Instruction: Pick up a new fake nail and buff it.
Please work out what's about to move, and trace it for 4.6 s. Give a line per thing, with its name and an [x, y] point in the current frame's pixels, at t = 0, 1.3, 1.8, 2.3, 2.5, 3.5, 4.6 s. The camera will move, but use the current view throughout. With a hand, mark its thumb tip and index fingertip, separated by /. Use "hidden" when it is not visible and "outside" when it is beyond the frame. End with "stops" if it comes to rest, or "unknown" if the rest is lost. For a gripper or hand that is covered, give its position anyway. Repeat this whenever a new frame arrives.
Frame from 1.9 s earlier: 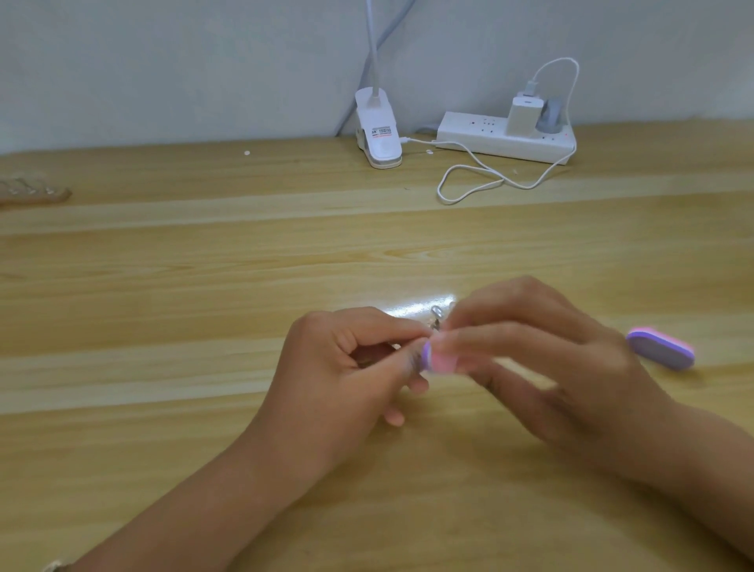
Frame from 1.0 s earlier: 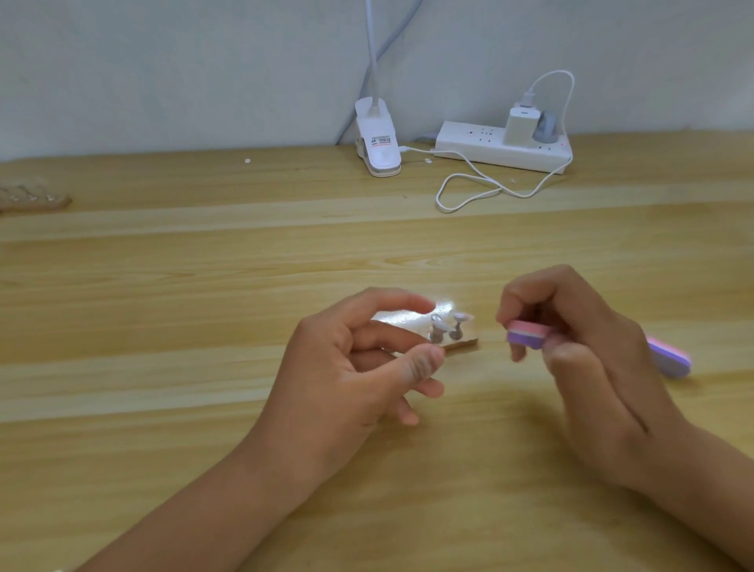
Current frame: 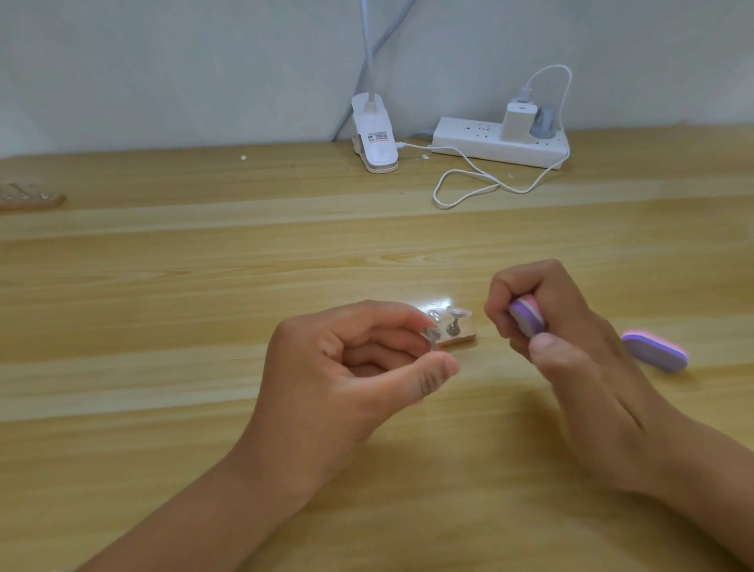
pink and purple nail buffer: [527, 315] [472, 312] [463, 328] [457, 338] [467, 328] [475, 315] [447, 340]
left hand: [466, 369]/[441, 325] [463, 374]/[444, 326] [470, 378]/[452, 324] [468, 371]/[463, 320] [466, 370]/[458, 321] [458, 370]/[447, 318] [424, 340]/[439, 324]
right hand: [511, 336]/[483, 325] [474, 317]/[470, 295] [471, 328]/[466, 312] [461, 338]/[457, 319] [472, 327]/[475, 304] [484, 319]/[486, 301] [474, 326]/[451, 315]

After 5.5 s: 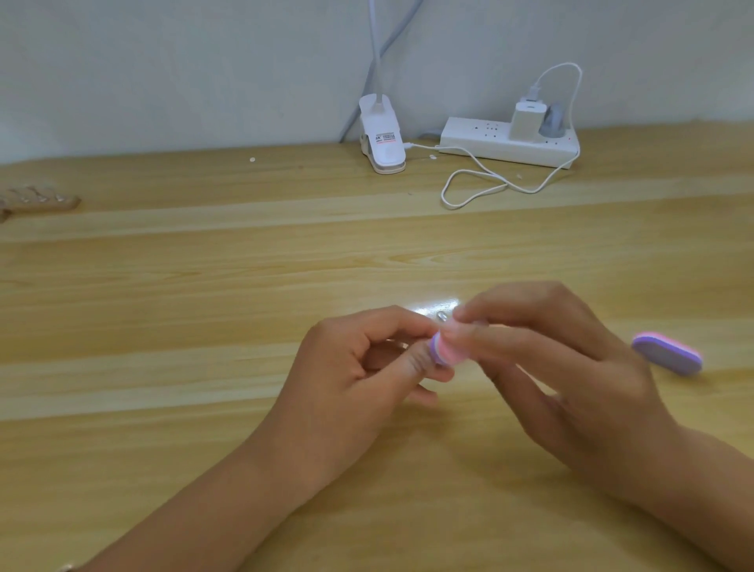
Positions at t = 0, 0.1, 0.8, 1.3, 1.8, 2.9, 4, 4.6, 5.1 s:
pink and purple nail buffer: [448, 348] [462, 327] [435, 364] [440, 361] [475, 319] [469, 338] [522, 337] [491, 305] [484, 312]
clear fake nail on metal peg: [442, 340] [443, 341] hidden hidden [443, 329] [438, 345] [451, 335] [424, 323] [419, 329]
left hand: [444, 344]/[456, 341] [437, 349]/[452, 346] [438, 350]/[452, 339] [435, 344]/[450, 342] [436, 337]/[447, 346] [437, 347]/[435, 385] [441, 344]/[451, 342] [393, 307]/[380, 302] [405, 350]/[401, 336]
right hand: [482, 332]/[453, 319] [489, 323]/[463, 307] [468, 343]/[439, 331] [472, 341]/[448, 331] [492, 317]/[483, 297] [488, 330]/[466, 327] [456, 361]/[453, 332] [430, 329]/[427, 316] [429, 336]/[425, 329]

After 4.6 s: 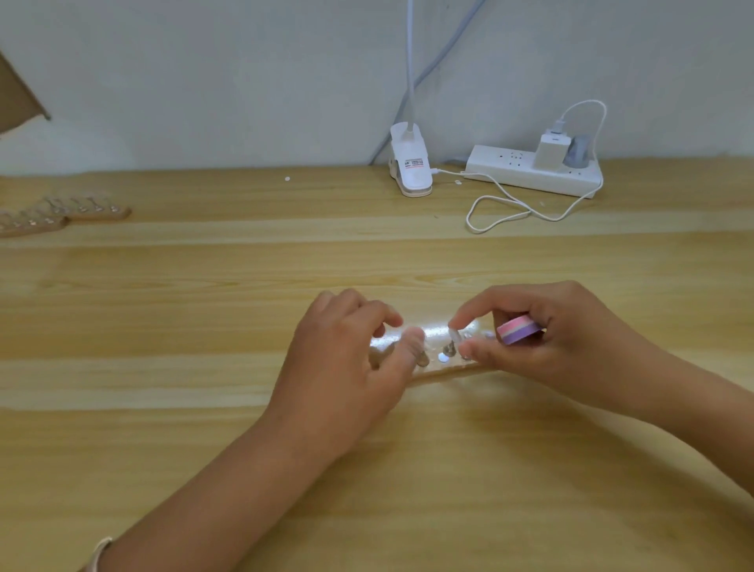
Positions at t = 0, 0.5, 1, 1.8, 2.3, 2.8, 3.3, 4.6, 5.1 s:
pink and purple nail buffer: [518, 329] [511, 335] [508, 341] [532, 353] [568, 358] [517, 304] [461, 350] [466, 338] [459, 348]
clear fake nail on metal peg: [469, 340] [469, 340] [469, 343] [469, 348] [478, 349] [455, 340] hidden [445, 337] hidden
left hand: [424, 326]/[409, 320] [432, 366]/[428, 353] [431, 364]/[426, 351] [431, 368]/[430, 355] [486, 367]/[497, 354] [451, 348]/[467, 340] [445, 343]/[466, 340] [454, 345]/[467, 339] [449, 352]/[465, 343]
right hand: [459, 348]/[455, 336] [457, 354]/[453, 348] [450, 354]/[450, 350] [470, 365]/[461, 348] [478, 383]/[471, 340] [522, 312]/[490, 304] [482, 340]/[453, 321] [469, 342]/[459, 303] [459, 365]/[473, 353]

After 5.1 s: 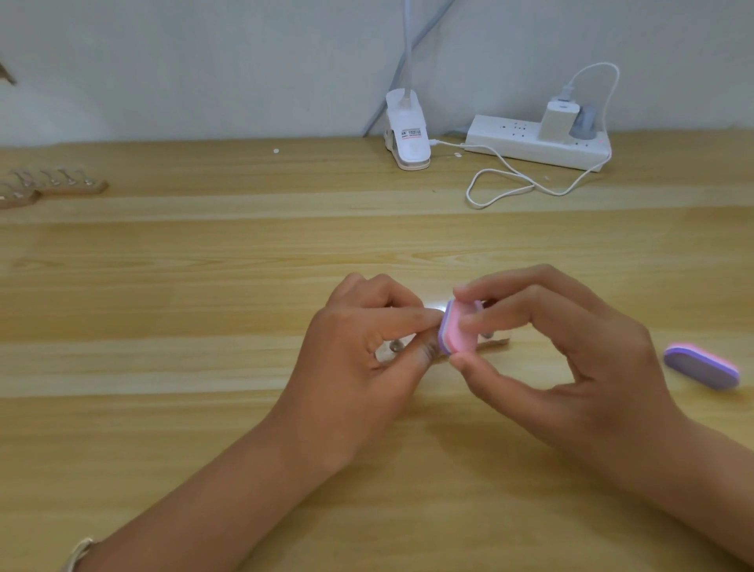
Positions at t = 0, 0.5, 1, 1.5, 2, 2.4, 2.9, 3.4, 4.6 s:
pink and purple nail buffer: [459, 328] [457, 338] [459, 340] [470, 322] [474, 316] [458, 343] [469, 338] [478, 333] [481, 328]
clear fake nail on metal peg: hidden hidden hidden [444, 319] [448, 317] [443, 310] [449, 311] [455, 312] [453, 333]
left hand: [448, 333]/[465, 323] [441, 335]/[467, 324] [441, 333]/[465, 324] [439, 327]/[459, 320] [446, 325]/[464, 323] [445, 323]/[464, 319] [448, 324]/[469, 325] [450, 326]/[474, 331] [454, 330]/[477, 362]
right hand: [459, 347]/[475, 334] [461, 354]/[472, 347] [464, 349]/[477, 344] [471, 340]/[486, 336] [470, 335]/[487, 332] [459, 361]/[467, 355] [468, 352]/[485, 344] [476, 344]/[490, 336] [478, 346]/[497, 329]

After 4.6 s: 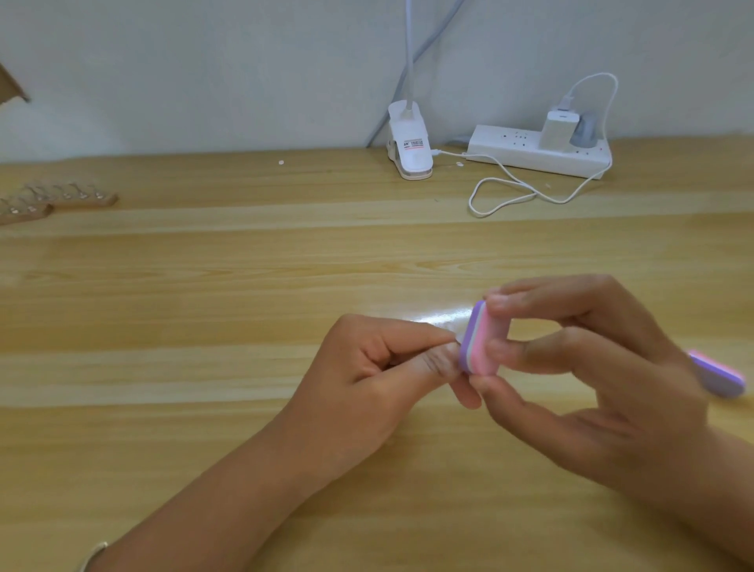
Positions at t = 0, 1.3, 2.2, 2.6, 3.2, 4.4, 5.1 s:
pink and purple nail buffer: [484, 339] [482, 353] [469, 373] [478, 345] [464, 379] [488, 350] [475, 360]
left hand: [458, 339]/[481, 372] [451, 347]/[433, 391] [449, 352]/[427, 385] [445, 344]/[423, 383] [444, 355]/[423, 390] [479, 352]/[486, 392] [472, 358]/[484, 363]
right hand: [482, 356]/[500, 339] [478, 373]/[495, 348] [465, 383]/[465, 384] [475, 361]/[490, 342] [466, 388]/[470, 380] [486, 369]/[505, 364] [475, 371]/[484, 372]

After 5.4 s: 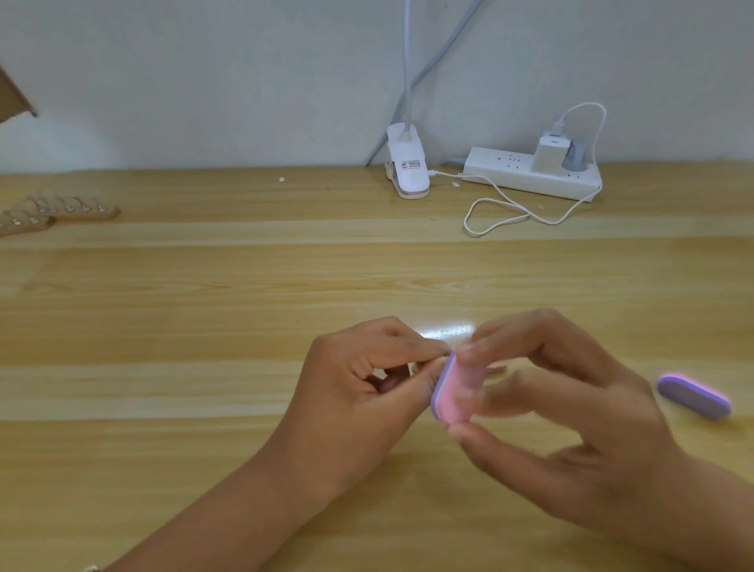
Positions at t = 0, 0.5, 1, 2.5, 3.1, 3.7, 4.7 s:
pink and purple nail buffer: [457, 388] [469, 370] [549, 302] [561, 339] [566, 343] [468, 351] [459, 377]
clear fake nail on metal peg: hidden [450, 345] [464, 351] [463, 359] hidden hidden hidden
clear fake nail on metal peg: hidden hidden [487, 353] [487, 355] [474, 357] [445, 341] hidden
left hand: [454, 368]/[474, 367] [450, 354]/[469, 363] [459, 361]/[474, 373] [431, 383]/[420, 362] [474, 360]/[495, 363] [453, 356]/[469, 355] [455, 359]/[472, 377]
right hand: [458, 397]/[463, 384] [465, 385]/[484, 365] [528, 307]/[516, 287] [503, 361]/[485, 344] [507, 370]/[475, 331] [486, 354]/[486, 347] [492, 354]/[457, 368]

